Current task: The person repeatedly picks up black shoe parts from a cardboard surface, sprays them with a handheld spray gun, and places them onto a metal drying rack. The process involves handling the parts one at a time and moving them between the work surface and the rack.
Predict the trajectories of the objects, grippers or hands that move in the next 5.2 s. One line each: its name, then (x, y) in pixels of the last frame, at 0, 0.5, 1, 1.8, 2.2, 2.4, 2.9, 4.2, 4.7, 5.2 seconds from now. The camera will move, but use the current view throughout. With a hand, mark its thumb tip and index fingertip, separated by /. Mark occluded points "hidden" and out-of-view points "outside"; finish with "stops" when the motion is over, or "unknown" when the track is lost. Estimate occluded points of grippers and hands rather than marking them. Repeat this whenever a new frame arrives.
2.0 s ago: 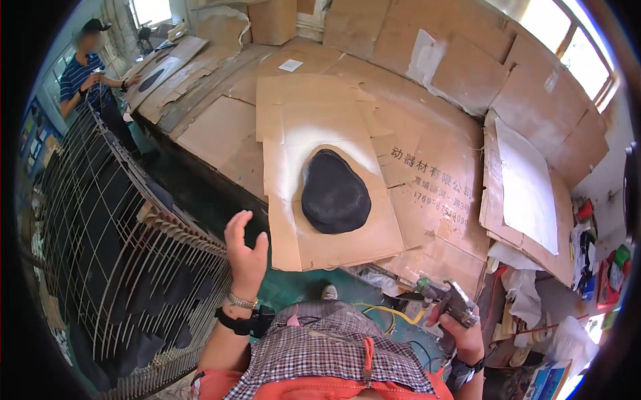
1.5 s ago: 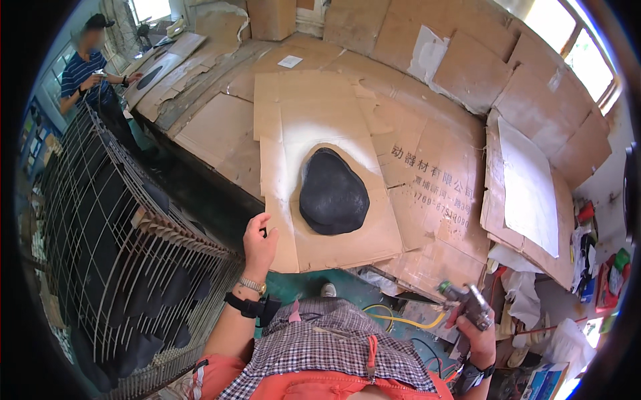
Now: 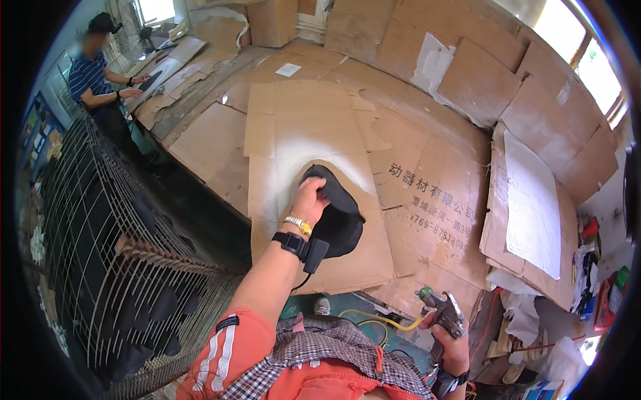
metal spray gun: (445, 311) (420, 284) (356, 279) (373, 286) (436, 321) (436, 328) (443, 335) (453, 326) (460, 315) (444, 302)
black fabric shoe part: (339, 205) (242, 142) (76, 286) (88, 288) stops
black fabric shoe part: hidden (324, 218) (324, 218) (324, 218) (324, 218) (324, 218) (324, 218) (325, 214) (327, 215) (350, 168)
left hand: (324, 180)/(321, 180) (207, 128)/(211, 127) (67, 304)/(65, 296) (90, 313)/(86, 317) (83, 312)/(74, 322) (145, 266)/(134, 254) (256, 243)/(255, 236) (293, 229)/(289, 224) (304, 221)/(301, 221) (333, 159)/(333, 140)
right hand: (435, 327)/(436, 307) (414, 304)/(413, 282) (356, 300)/(348, 279) (369, 307)/(366, 284) (424, 339)/(428, 309) (423, 346)/(427, 317) (431, 350)/(437, 320) (441, 341)/(444, 314) (449, 330)/(451, 306) (434, 317)/(433, 302)

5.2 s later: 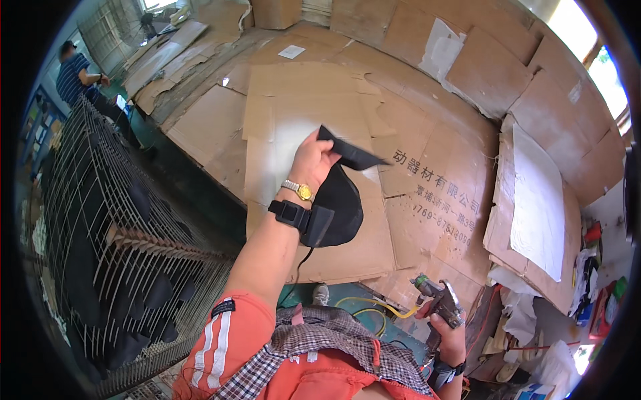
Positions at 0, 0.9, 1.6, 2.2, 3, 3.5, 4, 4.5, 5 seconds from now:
metal spray gun: (443, 301) (352, 241) (344, 245) (428, 310) (444, 335) (441, 337) (442, 323) (464, 323) (466, 317)
black fabric shoe part: (351, 153) (92, 117) (72, 209) (78, 198) stops
black fabric shoe part: (339, 208) (339, 208) (339, 208) (339, 208) (339, 208) (339, 208) (326, 200) stops
left hand: (332, 143)/(333, 122) (59, 118)/(58, 112) (75, 205)/(81, 202) (294, 221)/(295, 208) (255, 225)/(256, 218) (274, 218)/(275, 214) (293, 215)/(291, 208) (297, 212)/(297, 210) (302, 215)/(295, 207)
right hand: (432, 317)/(431, 299) (349, 255)/(345, 247) (343, 260)/(340, 250) (415, 328)/(418, 299) (430, 349)/(435, 318) (428, 349)/(436, 317) (430, 338)/(438, 308) (448, 338)/(455, 312) (450, 335)/(457, 306)

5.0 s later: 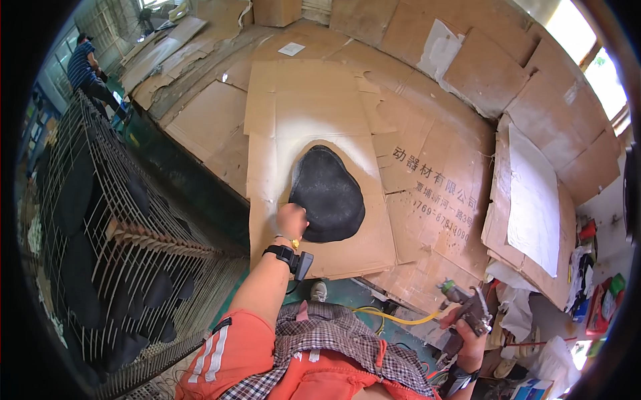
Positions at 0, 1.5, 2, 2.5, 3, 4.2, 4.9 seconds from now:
metal spray gun: (471, 308) (279, 257) (301, 263) (441, 308) (433, 331) (455, 316) (461, 321)
black fabric shoe part: (327, 195) hidden (53, 292) stops
right hand: (457, 325)/(462, 298) (283, 271)/(274, 261) (301, 283)/(294, 257) (426, 324)/(432, 296) (419, 348)/(426, 317) (442, 330)/(441, 314) (452, 336)/(448, 323)

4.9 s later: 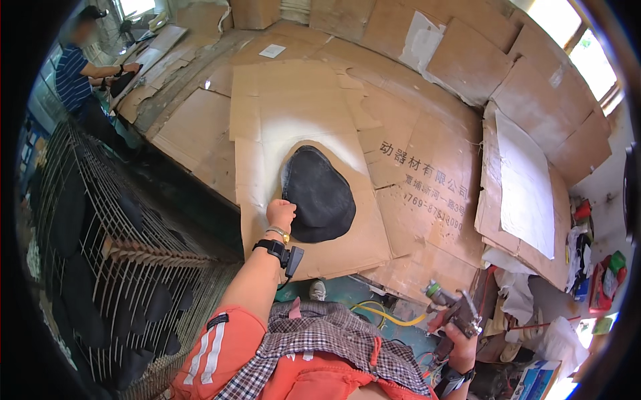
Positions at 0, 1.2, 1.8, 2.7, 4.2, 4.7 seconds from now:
metal spray gun: (459, 311) (325, 205) (318, 235) (348, 278) (445, 316) (452, 324)
black fabric shoe part: (317, 196) (260, 90) hidden hidden hidden hidden
left hand: (294, 205)/(291, 204) (225, 84)/(227, 72) unknown
right hand: (451, 326)/(446, 313) (323, 216)/(319, 204) (316, 252)/(320, 251) (342, 300)/(338, 269) (433, 331)/(437, 303) (438, 338)/(441, 309)

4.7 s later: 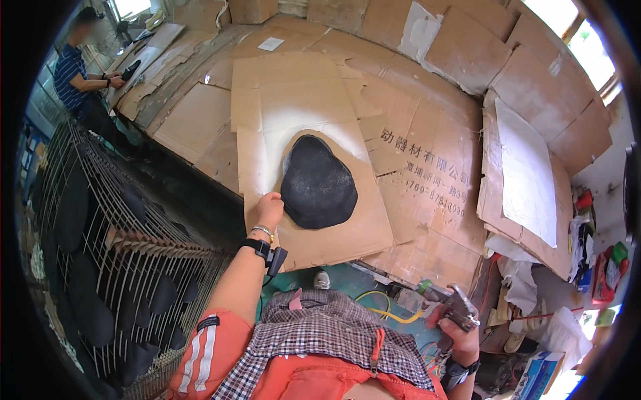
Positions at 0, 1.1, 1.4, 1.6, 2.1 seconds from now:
metal spray gun: (457, 307) (347, 207) (337, 176) (342, 186) (348, 204)
black fabric shoe part: (317, 185) (323, 161) (340, 132) (281, 83) (74, 85)
left hand: (280, 201)/(279, 196) (312, 156)/(311, 155) (312, 110)/(310, 111) (232, 61)/(234, 57) (56, 81)/(55, 91)
right hand: (443, 322)/(445, 293) (349, 222)/(345, 206) (338, 179)/(334, 181) (335, 176)/(333, 180) (348, 209)/(345, 208)

